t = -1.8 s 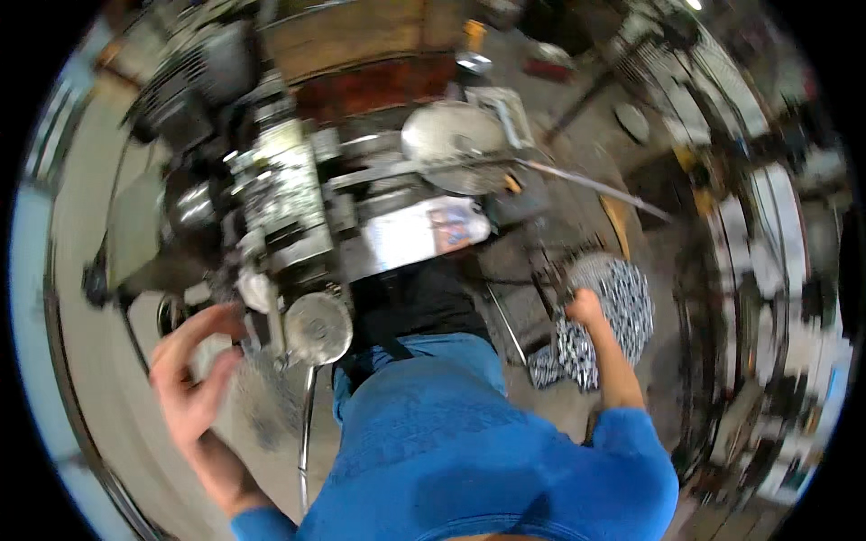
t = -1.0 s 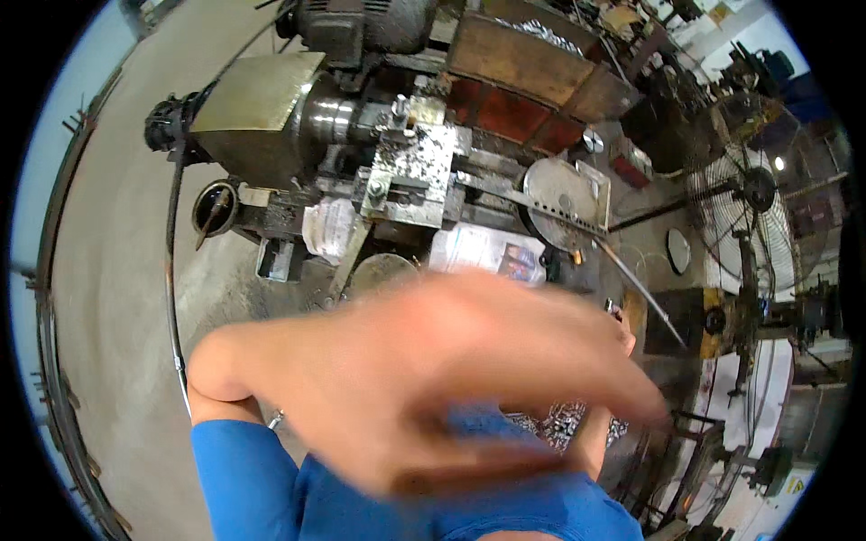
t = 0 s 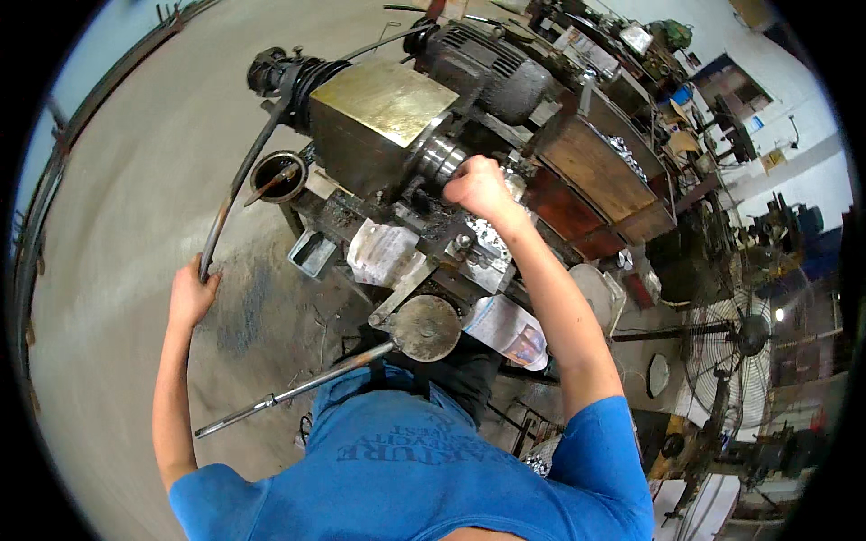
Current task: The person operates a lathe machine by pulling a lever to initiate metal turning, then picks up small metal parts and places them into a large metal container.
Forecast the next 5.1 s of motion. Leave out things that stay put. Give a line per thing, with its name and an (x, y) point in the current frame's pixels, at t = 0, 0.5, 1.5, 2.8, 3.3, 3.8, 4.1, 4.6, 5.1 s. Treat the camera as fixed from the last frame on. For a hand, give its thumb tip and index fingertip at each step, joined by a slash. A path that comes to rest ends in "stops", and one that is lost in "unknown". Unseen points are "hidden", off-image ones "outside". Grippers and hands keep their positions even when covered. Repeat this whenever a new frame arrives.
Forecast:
long curved steel clamping lever: (212, 246) (174, 186) (187, 190) (187, 190) (187, 190) (187, 190) (225, 191) (225, 174) (224, 171)
shiny steel feed lever on a round disc: hidden hidden (617, 398) (617, 398) (622, 382) stops
steel lathe carriage with tool post: (487, 250) (487, 250) (462, 215) (494, 213) (536, 222) stops
left hand: (216, 274)/(206, 264) (151, 221)/(151, 218) (282, 250)/(283, 233) (293, 235)/(291, 221) (300, 252)/(289, 241) (202, 170)/(198, 162) (227, 224)/(210, 223) (224, 204)/(219, 208) (221, 203)/(216, 209)
right hand: (457, 188)/(465, 181) (463, 178)/(465, 173) (607, 409)/(619, 401) (603, 401)/(624, 393) (588, 367)/(605, 351) (455, 198)/(462, 180) (457, 192)/(460, 184) (589, 220)/(597, 187) (595, 528)/(647, 492)

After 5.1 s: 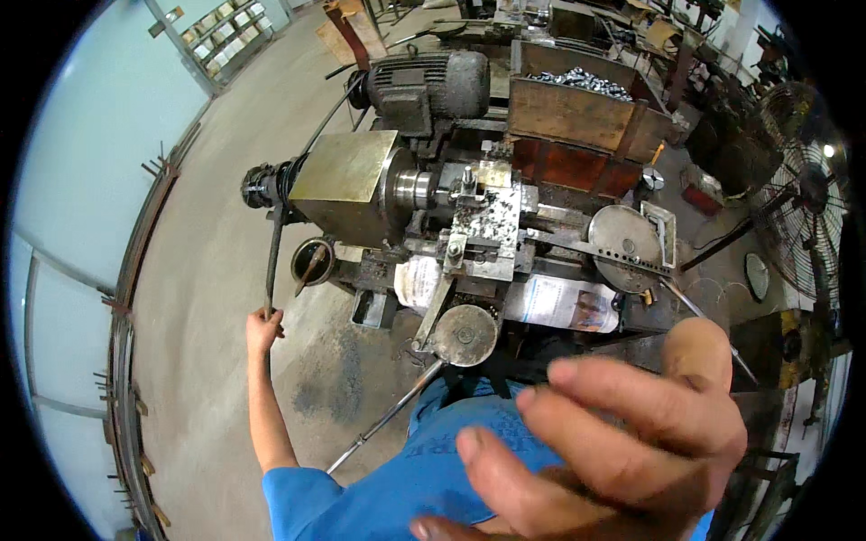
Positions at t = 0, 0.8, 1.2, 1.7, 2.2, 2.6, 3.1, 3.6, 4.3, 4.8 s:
long curved steel clamping lever: (269, 287) (246, 297) (240, 277) (246, 296) (257, 310) (262, 329) (262, 329) (224, 337) (232, 330) (232, 330)
shiny steel feed lever on a round disc: (704, 316) (704, 316) (704, 316) (704, 316) (704, 316) (704, 316) (704, 316) (704, 316) (699, 304) (642, 359)
steel lathe carriage with tool post: (487, 219) (487, 219) (487, 219) (487, 219) (487, 219) (487, 219) (487, 219) (487, 219) (469, 214) (444, 216)
small shiny metal sleeve: hidden hidden (662, 415) (615, 361) (496, 244) (467, 227) (434, 208) (404, 192) stops
left hand: (279, 310)/(278, 316) (273, 305)/(274, 305) (255, 308)/(258, 310) (260, 314)/(262, 316) (268, 333)/(259, 328) (276, 367)/(266, 368) (261, 365)/(257, 366) (236, 324)/(229, 319) (334, 325)/(330, 315) (332, 377)/(330, 374)
right hand: (485, 493)/(490, 456) (649, 354)/(643, 311) (653, 422)/(655, 421) (651, 406)/(658, 405) (529, 272)/(516, 257) (413, 205)/(416, 195) (399, 198)/(406, 188) (420, 197)/(415, 184) (686, 312)/(698, 293) (636, 379)/(650, 369)

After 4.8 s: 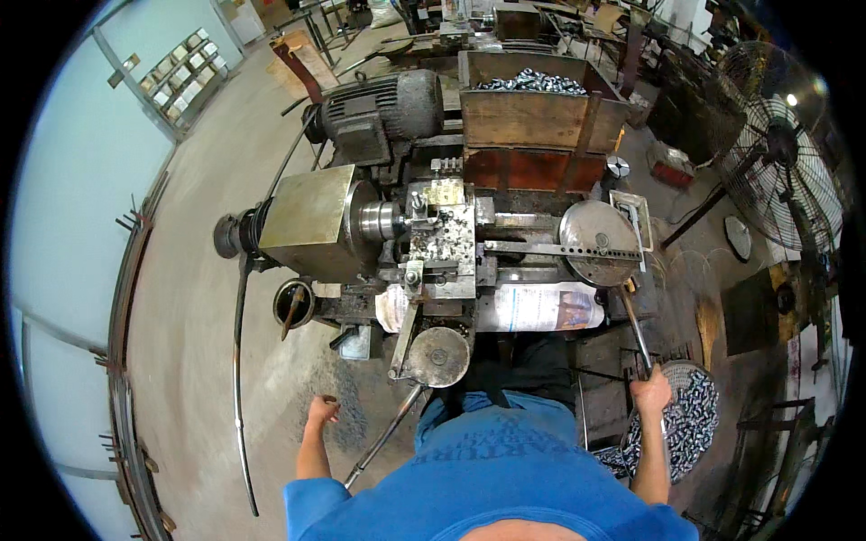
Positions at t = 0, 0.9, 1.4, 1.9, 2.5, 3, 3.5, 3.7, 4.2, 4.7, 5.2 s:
long curved steel clamping lever: (237, 368) (237, 368) (237, 368) (237, 368) (256, 353) (253, 331) (241, 327) (237, 331) (242, 343) (241, 335) (244, 326)
shiny steel feed lever on a round disc: (647, 362) (698, 297) (698, 305) stops
left hand: (338, 404)/(336, 400) (339, 344)/(328, 334) (354, 345)/(342, 345) (276, 330)/(275, 323) (270, 372)/(264, 375) (263, 364)/(262, 365) (262, 356)/(261, 360) stops
right hand: (642, 382)/(655, 372) (688, 296)/(698, 287) (679, 304)/(694, 287) (492, 246)/(483, 214) (416, 228)/(419, 215) (589, 199)/(585, 164) (653, 413)/(657, 413) (648, 408)/(654, 408) (653, 413)/(659, 409) (655, 419)/(659, 403) (644, 407)/(649, 407)

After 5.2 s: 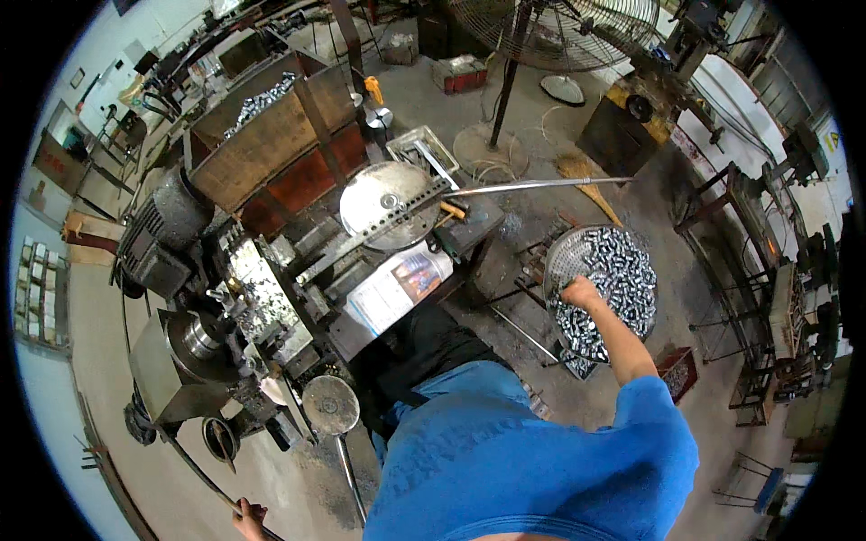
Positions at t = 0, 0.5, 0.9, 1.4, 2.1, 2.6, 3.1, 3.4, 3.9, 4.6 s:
long curved steel clamping lever: (210, 484) (211, 478) (212, 479) (242, 499) (249, 500) (228, 529) (236, 522) stops
shiny steel feed lever on a round disc: (539, 184) (539, 184) (539, 184) (539, 184) (539, 184) (539, 184) (539, 184) (539, 184) (540, 180) (527, 270)
steel lathe carriage with tool post: (264, 300) (264, 300) (264, 300) (264, 300) (264, 300) (264, 300) (264, 300) (264, 300) (293, 284) (274, 299)
small shiny metal sleeve: hidden (553, 294) (537, 217) (235, 304) (221, 314) (214, 319) (222, 317) stops
left hand: (237, 496)/(239, 499) (242, 496)/(245, 497) (242, 496)/(244, 497) (277, 518)/(270, 521) (279, 516)/(277, 520) outside (259, 471)/(247, 472) (296, 436)/(287, 433) (292, 450)/(281, 446) (308, 467)/(300, 462)
right hand: (565, 293)/(571, 289) (559, 285)/(567, 280) (550, 242)/(533, 231) (282, 323)/(246, 318) (232, 327)/(229, 315) (221, 330)/(218, 322) (264, 285)/(250, 279) (408, 224)/(396, 214) (550, 190)/(550, 175) (539, 294)/(546, 278)

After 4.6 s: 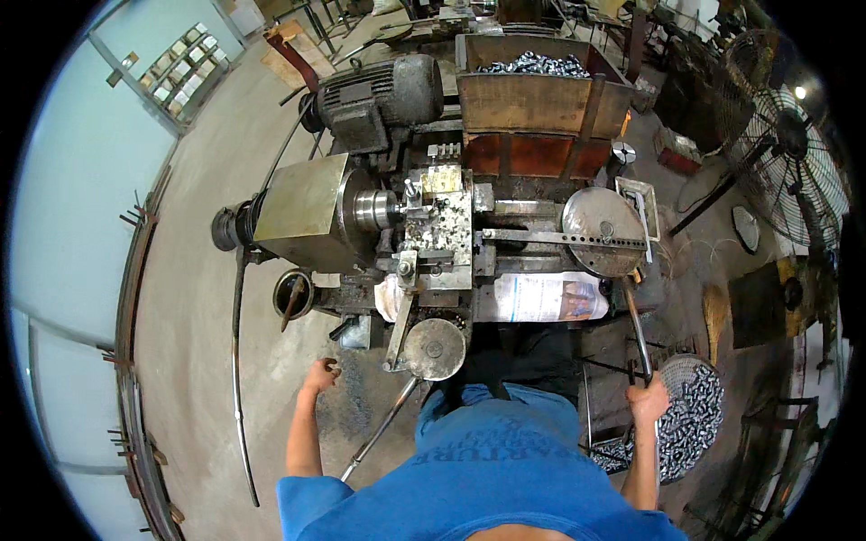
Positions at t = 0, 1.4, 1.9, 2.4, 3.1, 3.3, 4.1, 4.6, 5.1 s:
long curved steel clamping lever: (235, 358) (235, 358) (254, 331) (254, 321) (243, 319) (245, 316) (257, 331) (248, 366) (248, 366)
shiny steel feed lever on a round disc: (645, 362) (704, 300) stops
small shiny metal sleeve: (403, 210) (403, 210) (452, 126) (508, 42) hidden hidden hidden hidden hidden
small shiny metal sleeve: hidden hidden hidden hidden hidden hidden (657, 349) (470, 296) (406, 223)
left hand: (340, 372)/(335, 363) (304, 332)/(301, 321) (277, 373)/(265, 382) (271, 355)/(272, 353) (264, 352)/(267, 352) (259, 350)/(262, 350) (266, 329)/(261, 318) (447, 296)/(465, 318) (306, 311)/(308, 296)
right hand: (638, 388)/(651, 380) (471, 236)/(457, 207) (396, 235)/(396, 227) (504, 96)/(507, 68) (669, 395)/(674, 394) (657, 397)/(664, 398) (661, 366)/(659, 356) (484, 344)/(460, 320) (418, 261)/(409, 243)

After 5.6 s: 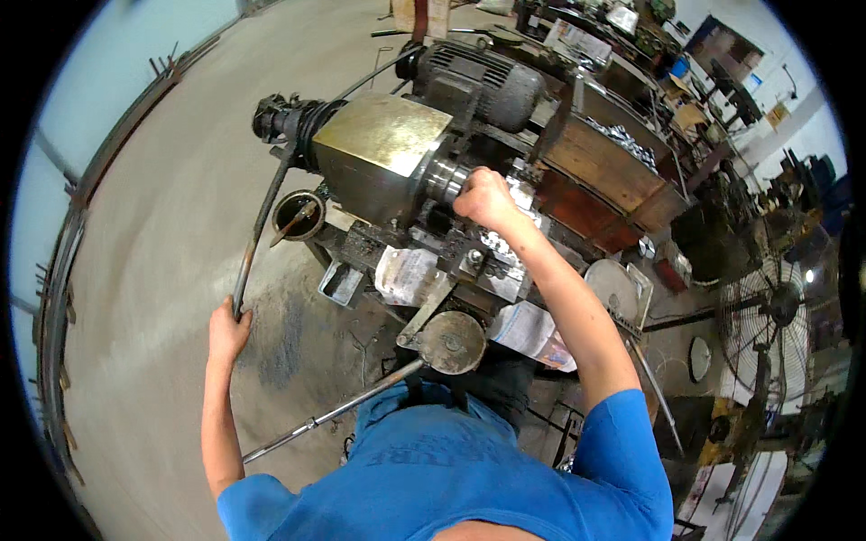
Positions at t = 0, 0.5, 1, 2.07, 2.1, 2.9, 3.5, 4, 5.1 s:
long curved steel clamping lever: (246, 266) (206, 233) (218, 254) (218, 254) (218, 254) (218, 254) (218, 254) (245, 246) (224, 215)
shiny steel feed lever on a round disc: (658, 390) (658, 390) (658, 390) (596, 423) (599, 421) (664, 393) stops
steel lathe carriage with tool post: (503, 248) (503, 248) (503, 248) (490, 228) (488, 228) (505, 231) stops
small shiny metal sleeve: (465, 205) (460, 199) (455, 194) (455, 194) (455, 194) (455, 194) (492, 174) (525, 156) hidden
left hand: (245, 314)/(235, 304) (202, 253)/(199, 245) (316, 281)/(321, 272) (295, 316)/(292, 308) (298, 314)/(295, 306) (333, 287)/(322, 280) (209, 244)/(202, 248) (250, 277)/(246, 276) (229, 244)/(226, 240)
right hand: (462, 204)/(469, 195) (478, 212)/(479, 197) (613, 357)/(616, 338) (584, 438)/(597, 436) (587, 436)/(600, 434) (622, 388)/(633, 377) (459, 221)/(460, 208) (536, 190)/(544, 178) (573, 471)/(579, 470)

